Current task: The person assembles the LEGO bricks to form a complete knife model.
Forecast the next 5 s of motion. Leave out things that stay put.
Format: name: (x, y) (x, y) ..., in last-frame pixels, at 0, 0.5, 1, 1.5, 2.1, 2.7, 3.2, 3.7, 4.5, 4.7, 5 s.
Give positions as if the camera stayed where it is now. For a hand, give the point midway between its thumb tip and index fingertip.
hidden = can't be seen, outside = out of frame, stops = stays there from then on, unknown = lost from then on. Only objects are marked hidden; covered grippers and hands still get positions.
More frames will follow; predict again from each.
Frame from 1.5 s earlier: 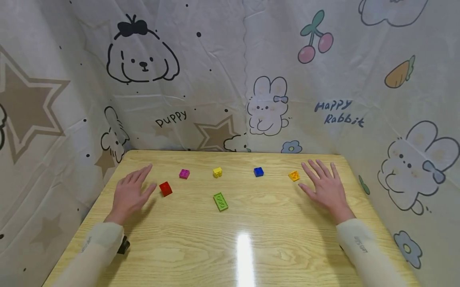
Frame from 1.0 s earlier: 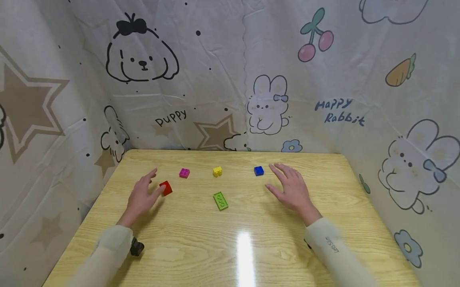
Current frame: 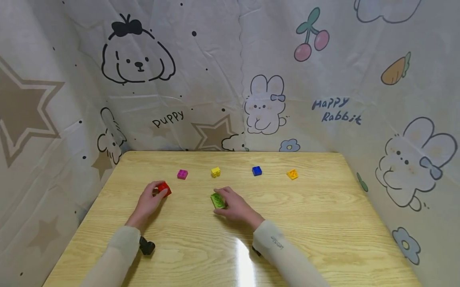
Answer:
red square LEGO brick: (165, 190) (165, 189) (164, 189) (172, 187) (197, 204) (225, 234) (231, 240) stops
lime green flat LEGO plate: (218, 202) (218, 202) (218, 201) (220, 200) (222, 198) (230, 196) stops
left hand: (167, 184) (167, 184) (167, 184) (175, 183) (201, 201) (229, 230) (235, 237) (236, 238) (233, 239) stops
right hand: (214, 198) (215, 200) (215, 200) (216, 199) (219, 197) (227, 194) stops

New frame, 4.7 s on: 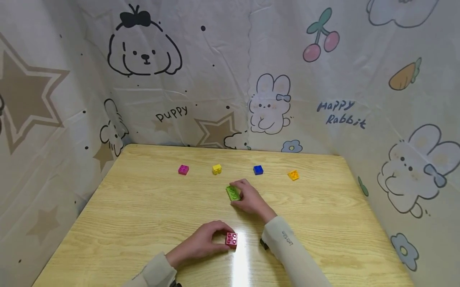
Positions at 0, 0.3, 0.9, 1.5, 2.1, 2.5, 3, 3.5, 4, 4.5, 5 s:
lime green flat LEGO plate: (234, 194) (234, 192) (235, 192) (237, 194) (240, 193) (243, 193) (242, 194) (238, 193) stops
left hand: (233, 238) (233, 238) (233, 239) (233, 238) (233, 237) (233, 236) (225, 202) (232, 195) (231, 194) (228, 191) (225, 187)
right hand: (230, 191) (230, 189) (232, 191) (237, 187) (240, 186) stops

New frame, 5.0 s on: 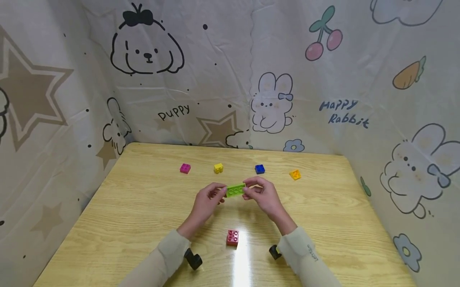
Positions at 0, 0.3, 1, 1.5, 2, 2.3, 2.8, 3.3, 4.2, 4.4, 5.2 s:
red square LEGO brick: (232, 238) (232, 238) (232, 238) (232, 238) (232, 238) (232, 238) (232, 238) (232, 238) (233, 241) (234, 241) (236, 218)
lime green flat LEGO plate: (236, 191) (236, 190) (236, 192) (235, 191) (236, 195) (236, 203) (235, 223) (234, 231) (232, 233) (232, 233) (234, 211)
left hand: (227, 186) (228, 187) (229, 188) (228, 190) (228, 193) (228, 200) (227, 221) (228, 229) (232, 231) (233, 231) (233, 208)
right hand: (243, 184) (243, 185) (241, 186) (242, 186) (243, 192) (242, 201) (240, 221) (239, 229) (236, 233) (236, 233) (238, 209)

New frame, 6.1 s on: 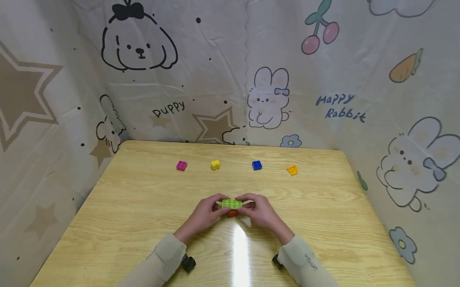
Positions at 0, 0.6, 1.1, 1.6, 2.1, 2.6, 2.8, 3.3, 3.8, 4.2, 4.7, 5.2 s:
left hand: (231, 203) (229, 204) (230, 205) (230, 205) (229, 204) (232, 202) (234, 202) (237, 200) (237, 200) (237, 201) (223, 182) (189, 159)

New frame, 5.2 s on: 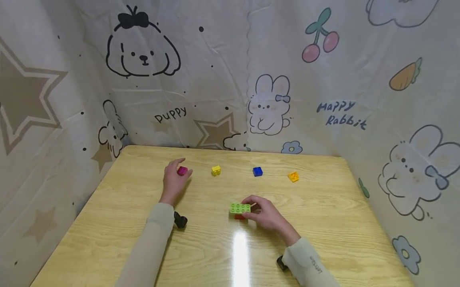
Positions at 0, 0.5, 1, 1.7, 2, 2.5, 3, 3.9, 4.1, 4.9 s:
magenta square LEGO brick: (183, 171) (183, 170) (182, 170) (187, 170) (192, 171) (207, 178) (225, 191) (237, 204) stops
left hand: (190, 164) (183, 166) (184, 168) (189, 168) (194, 168) (209, 175) (228, 188) (239, 201) stops

